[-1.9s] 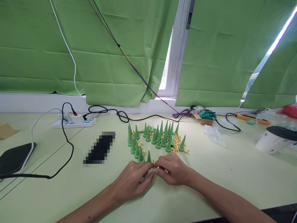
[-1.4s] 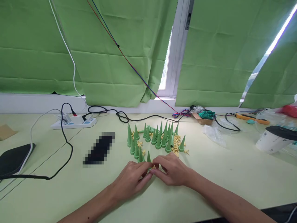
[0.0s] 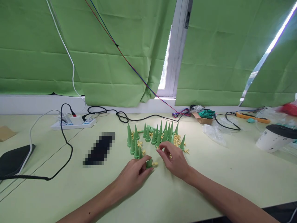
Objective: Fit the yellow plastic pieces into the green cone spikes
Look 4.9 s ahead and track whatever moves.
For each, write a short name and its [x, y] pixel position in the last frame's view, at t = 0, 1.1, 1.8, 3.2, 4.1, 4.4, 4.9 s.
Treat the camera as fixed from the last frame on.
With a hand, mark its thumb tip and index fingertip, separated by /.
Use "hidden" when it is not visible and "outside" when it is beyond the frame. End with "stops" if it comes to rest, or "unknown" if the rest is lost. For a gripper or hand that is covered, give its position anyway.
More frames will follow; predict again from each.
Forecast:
green cone spike: [149, 164] [143, 159] [144, 160] [144, 161] [145, 163] stops
small yellow plastic piece: [157, 149] [157, 149] [155, 155] [153, 157] stops
left hand: [152, 167]/[152, 165] [148, 160]/[148, 158] [148, 162]/[149, 160] [149, 162]/[149, 161] [149, 163]/[150, 162] stops
right hand: [160, 150]/[159, 150] [160, 150]/[157, 154] [157, 153]/[155, 158] [156, 160]/[151, 158] [156, 159]/[152, 161] [155, 159]/[154, 163] [154, 159]/[152, 162]

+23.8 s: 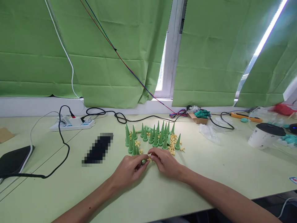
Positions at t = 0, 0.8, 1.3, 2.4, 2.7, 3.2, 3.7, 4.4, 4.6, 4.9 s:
green cone spike: [144, 162] [142, 159] [143, 160] [143, 161] [143, 161] [143, 154] stops
small yellow plastic piece: [149, 156] [149, 156] [149, 157] [149, 157] [149, 157] [151, 156] [150, 161] stops
left hand: [147, 162]/[149, 161] [145, 159]/[148, 157] [145, 161]/[148, 159] [145, 162]/[148, 161] [145, 161]/[147, 160] [144, 154]/[146, 156] stops
right hand: [152, 156]/[148, 157] [151, 156]/[148, 157] [152, 157]/[150, 159] [151, 157]/[151, 160] [151, 157]/[151, 160] [150, 159]/[148, 156] [148, 161]/[151, 165] stops

